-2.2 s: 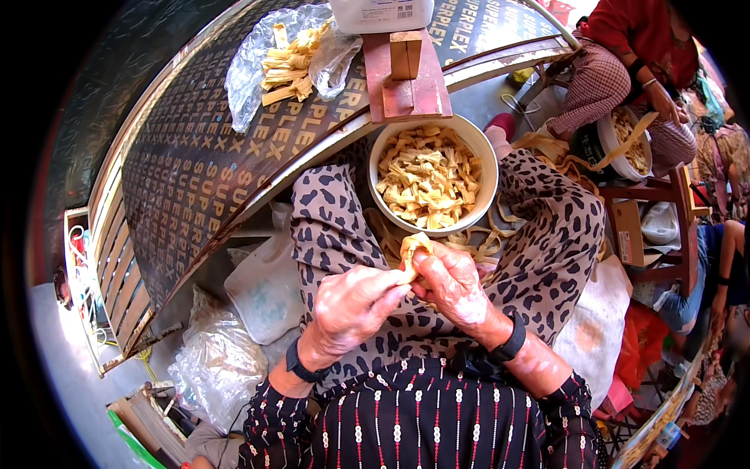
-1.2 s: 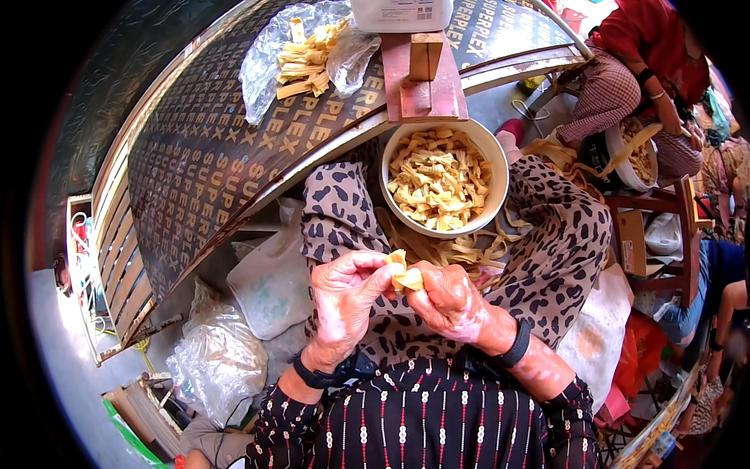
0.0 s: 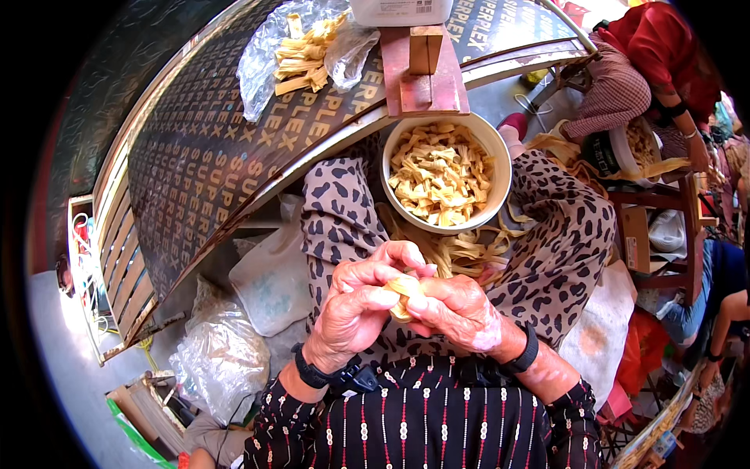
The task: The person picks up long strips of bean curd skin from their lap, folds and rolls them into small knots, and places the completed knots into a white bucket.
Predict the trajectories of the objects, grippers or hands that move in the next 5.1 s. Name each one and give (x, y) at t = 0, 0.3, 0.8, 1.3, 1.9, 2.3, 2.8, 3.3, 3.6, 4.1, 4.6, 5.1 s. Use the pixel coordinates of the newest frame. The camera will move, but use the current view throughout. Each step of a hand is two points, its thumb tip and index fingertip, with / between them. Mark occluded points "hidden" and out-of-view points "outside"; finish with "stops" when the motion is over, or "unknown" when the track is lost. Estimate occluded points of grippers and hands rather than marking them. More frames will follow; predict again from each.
short bean curd skin strip: (403, 295) (410, 294) (415, 290) (427, 285) (431, 288) (437, 289) (434, 292) (433, 292) (427, 302) (418, 306) (413, 324) (430, 320)
left hand: (390, 298)/(413, 282) (403, 300)/(416, 286) (406, 298)/(420, 282) (395, 289)/(408, 283) (419, 288)/(424, 279) (413, 289)/(424, 269) (415, 299)/(429, 282) (427, 296)/(430, 282) (416, 306)/(416, 303) (400, 310)/(403, 312) (383, 330)/(392, 321) (428, 329)/(433, 317)
right hand: (416, 300)/(405, 307) (423, 290)/(413, 308) (429, 289)/(419, 305) (431, 292)/(436, 282) (431, 304)/(438, 267) (435, 293)/(440, 278) (438, 290)/(446, 280) (440, 291)/(445, 279) (440, 299)/(436, 280) (442, 320)/(437, 305) (449, 327)/(444, 319) (450, 319)/(450, 316)

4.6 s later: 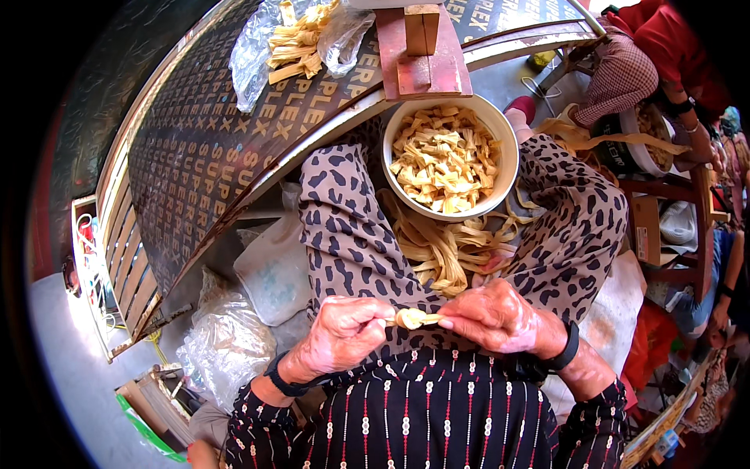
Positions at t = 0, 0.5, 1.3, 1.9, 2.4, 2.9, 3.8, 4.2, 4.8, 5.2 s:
short bean curd skin strip: (412, 318) (431, 314) (422, 74) (402, 73) hidden hidden hidden hidden hidden hidden
long bean curd skin strip: hidden hidden hidden hidden (456, 239) (460, 267) (468, 268) (498, 246) (453, 72) hidden
left hand: (382, 323)/(392, 314) (428, 323)/(433, 310) (411, 71)/(412, 79) (405, 71)/(402, 79) (421, 152)/(421, 120) (441, 247)/(452, 244) (461, 257)/(465, 251) (477, 242)/(486, 244) unknown
right hand: (450, 322)/(445, 313) (451, 314)/(451, 310) (443, 72)/(448, 78) (454, 82)/(467, 91) (490, 147)/(496, 128) (526, 144)/(521, 141) (518, 158)/(513, 162) (483, 237)/(463, 238) (539, 264)/(536, 165) unknown

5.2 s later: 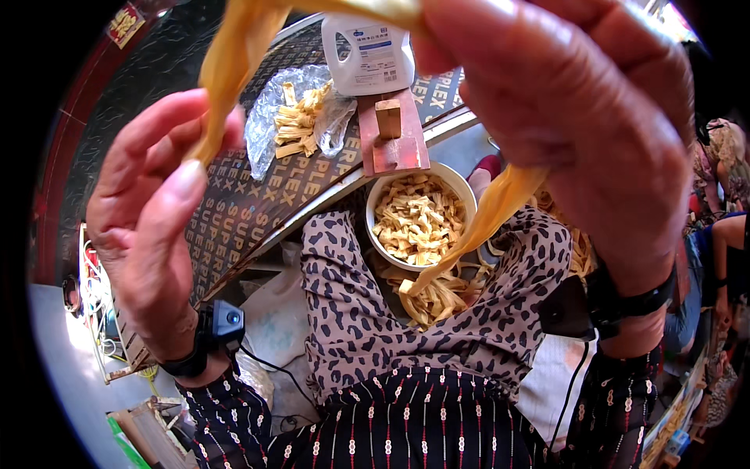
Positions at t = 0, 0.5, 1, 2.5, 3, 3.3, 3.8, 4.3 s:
long bean curd skin strip: (340, 9) (173, 277) (242, 113) (361, 314) (366, 269) (398, 277) (405, 278) (403, 287)
left hand: (184, 175)/(191, 81) (106, 244)/(124, 166) unknown
right hand: (427, 52)/(428, 29) (322, 299)/(355, 266) (360, 269)/(396, 270) (400, 312)/(403, 319) (360, 286)/(354, 280) (397, 300)/(379, 294) (408, 288)/(391, 293) (412, 291)/(397, 285)

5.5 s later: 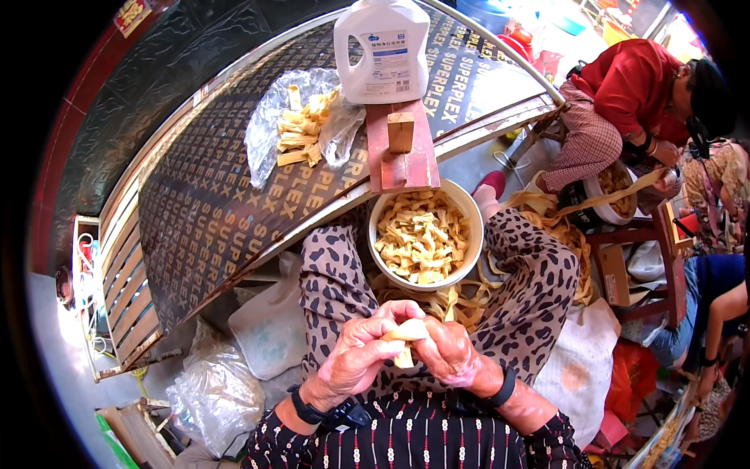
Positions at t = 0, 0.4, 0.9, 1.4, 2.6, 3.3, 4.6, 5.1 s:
long bean curd skin strip: (405, 338) (409, 324) (410, 347) (415, 351) (399, 282) (411, 167) (418, 348) (405, 336)
left hand: (398, 347)/(415, 337) (407, 325)/(415, 323) (397, 353)/(398, 351) (368, 361)/(367, 362) (368, 276)/(366, 277) (386, 162)/(386, 168) (404, 346)/(410, 338) (394, 344)/(401, 324)
right hand: (413, 340)/(408, 332) (430, 327)/(428, 307) (430, 358)/(439, 334) (452, 349)/(452, 341) (431, 283)/(435, 287) (431, 168)/(438, 178) (431, 349)/(437, 347) (411, 335)/(421, 336)

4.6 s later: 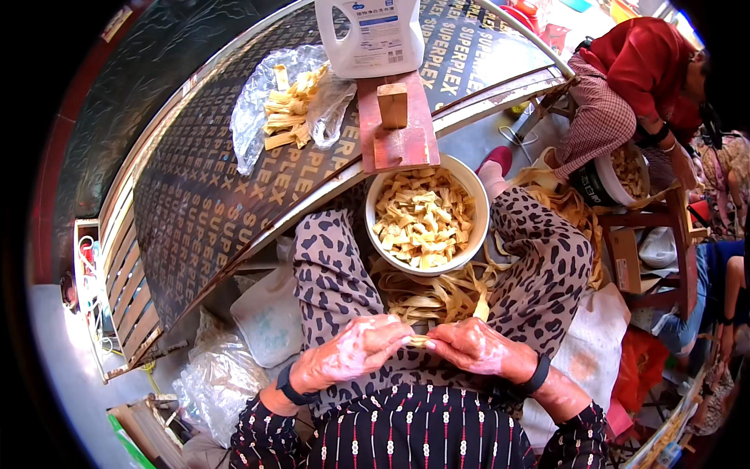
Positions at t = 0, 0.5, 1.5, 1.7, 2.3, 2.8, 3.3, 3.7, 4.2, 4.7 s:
long bean curd skin strip: (418, 341) (403, 331) (403, 295) (407, 300) (410, 302) (399, 317) (400, 315) (391, 331) (403, 327) (404, 343)
left hand: (403, 339)/(409, 331) (391, 339)/(398, 318) (389, 324)/(408, 301) (387, 331)/(407, 307) (386, 334)/(387, 320) (379, 309)/(385, 295) (391, 325)/(399, 310) (375, 343)/(400, 331) (401, 333)/(402, 318) (396, 346)/(401, 338)
right hand: (432, 343)/(438, 340) (409, 330)/(420, 330) (405, 324)/(399, 320) (405, 326)/(402, 324) (411, 306)/(407, 318) (399, 330)/(396, 328) (399, 332)/(396, 329) (401, 335)/(398, 333) (420, 327)/(418, 318) (419, 356)/(434, 328)

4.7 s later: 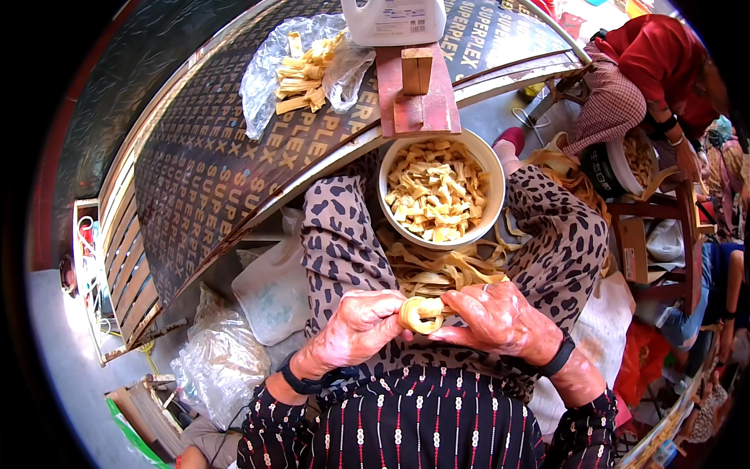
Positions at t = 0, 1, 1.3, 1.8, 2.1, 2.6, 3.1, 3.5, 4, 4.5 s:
long bean curd skin strip: (423, 314) (438, 312) (443, 324) (424, 159) (424, 114) (457, 126) (457, 260) (439, 319) (420, 281) (495, 227)
left hand: (415, 317)/(419, 309) (446, 327)/(452, 298) (423, 323)/(421, 313) (397, 151)/(395, 150) (400, 104)/(401, 109) (393, 109)/(390, 113) (421, 238)/(425, 203) (427, 320)/(435, 309) (390, 272)/(394, 259) (430, 197)/(421, 192)
right hand: (437, 329)/(454, 299) (465, 315)/(464, 309) (476, 327)/(473, 320) (449, 163)/(458, 171) (444, 116)/(456, 127) (461, 126)/(470, 137) (467, 263)/(473, 269) (446, 322)/(454, 319) (442, 295)/(447, 297) (502, 249)/(493, 257)

